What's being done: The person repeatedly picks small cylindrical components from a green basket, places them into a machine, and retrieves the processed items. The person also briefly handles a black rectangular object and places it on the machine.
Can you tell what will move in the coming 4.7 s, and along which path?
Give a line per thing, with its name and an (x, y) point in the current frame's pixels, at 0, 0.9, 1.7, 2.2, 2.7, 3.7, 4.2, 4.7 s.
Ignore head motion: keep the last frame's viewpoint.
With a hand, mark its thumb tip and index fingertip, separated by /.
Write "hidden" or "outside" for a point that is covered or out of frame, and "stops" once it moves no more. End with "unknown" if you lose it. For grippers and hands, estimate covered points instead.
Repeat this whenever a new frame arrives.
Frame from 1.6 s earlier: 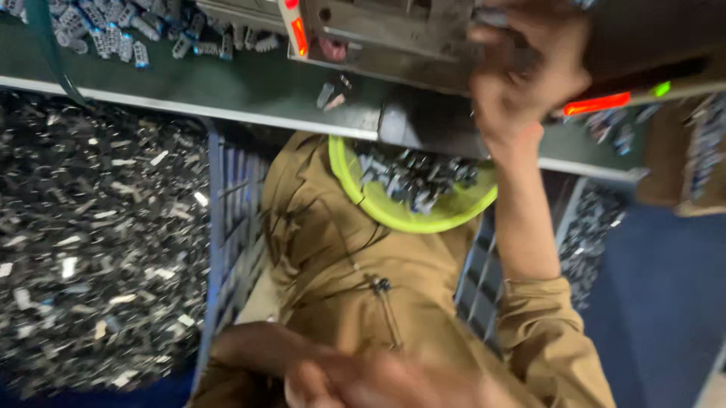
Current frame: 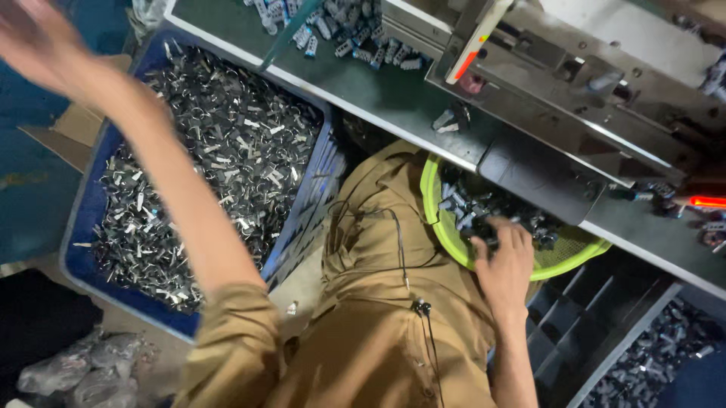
small grey and blue cylindrical component: hidden (497, 253) (483, 259) (573, 196) hidden hidden hidden hidden
right hand: (475, 239)/(487, 221) (492, 261)/(501, 252) (480, 262)/(500, 265) (567, 193)/(592, 210) unknown

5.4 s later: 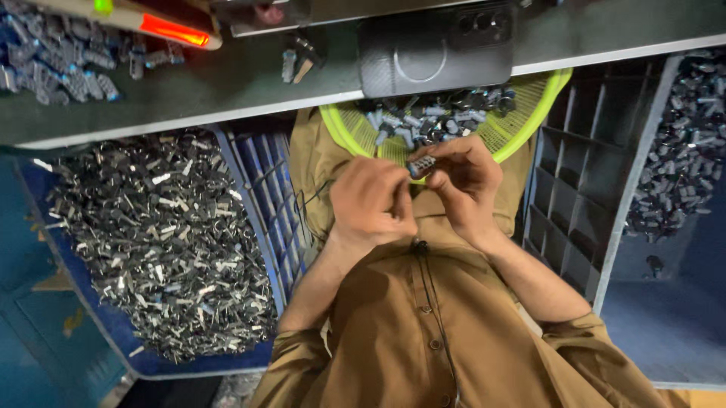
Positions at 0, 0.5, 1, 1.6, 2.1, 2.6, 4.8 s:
left hand: (403, 181)/(403, 172) (362, 169)/(359, 167) (342, 186)/(354, 187) (389, 185)/(395, 177) (398, 171)/(392, 154) (403, 117)/(405, 116) (364, 170)/(370, 172)

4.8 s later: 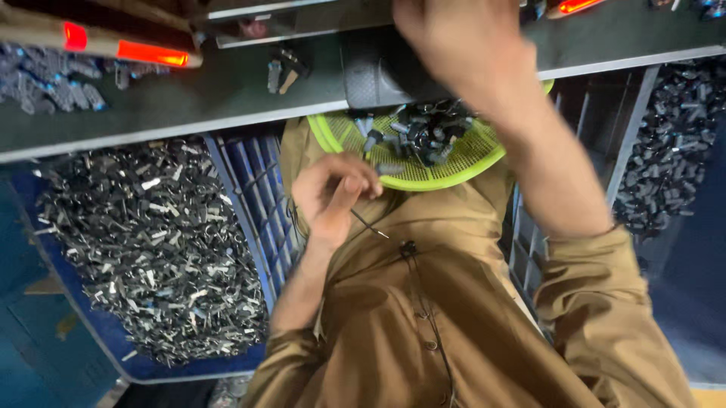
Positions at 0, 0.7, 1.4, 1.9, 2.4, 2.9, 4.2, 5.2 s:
left hand: (351, 180)/(358, 180) (391, 192)/(392, 176) (403, 180)/(403, 169) (402, 149)/(407, 138) (371, 137)/(375, 128) (365, 130)/(366, 121) (354, 153)/(367, 168) (377, 167)/(369, 159)
right hand: (418, 16)/(420, 6) (414, 171)/(431, 152) unknown

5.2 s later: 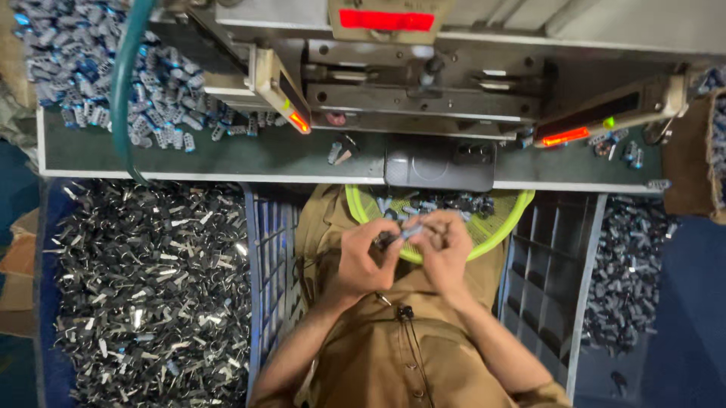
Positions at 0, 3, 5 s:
left hand: (401, 238)/(396, 230) (392, 81)/(398, 77) (406, 235)/(410, 229)
right hand: (414, 237)/(426, 225) (424, 228)/(427, 226) outside

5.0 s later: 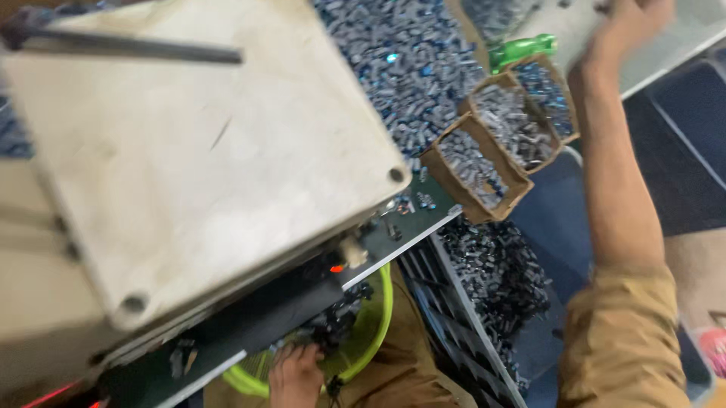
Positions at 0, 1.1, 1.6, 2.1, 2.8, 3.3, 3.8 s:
small grey and blue cylindrical component: hidden hidden hidden (329, 357) (324, 377) (298, 323) hidden
left hand: (316, 354)/(316, 345) (312, 393)/(305, 384) (302, 397)/(306, 390) (333, 361)/(330, 351) (304, 396)/(300, 391) outside/(285, 405) outside
right hand: outside/(635, 6) (336, 353)/(349, 346) (273, 264)/(284, 267) (271, 295)/(244, 292) (336, 369)/(341, 353) (304, 322)/(305, 312) unknown

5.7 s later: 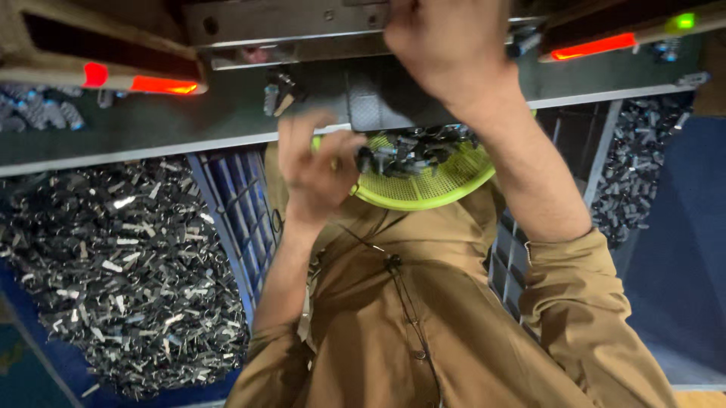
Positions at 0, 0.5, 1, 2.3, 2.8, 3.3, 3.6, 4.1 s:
small grey and blue cylindrical component: hidden hidden hidden hidden (397, 168) (408, 190) (421, 189) (461, 71)
left hand: (356, 142)/(354, 143) (399, 143)/(395, 144) (410, 192)/(409, 175) (396, 173)/(393, 157) (401, 178)/(409, 162) (393, 201)/(391, 184) (410, 194)/(402, 181) (349, 197)/(361, 192)

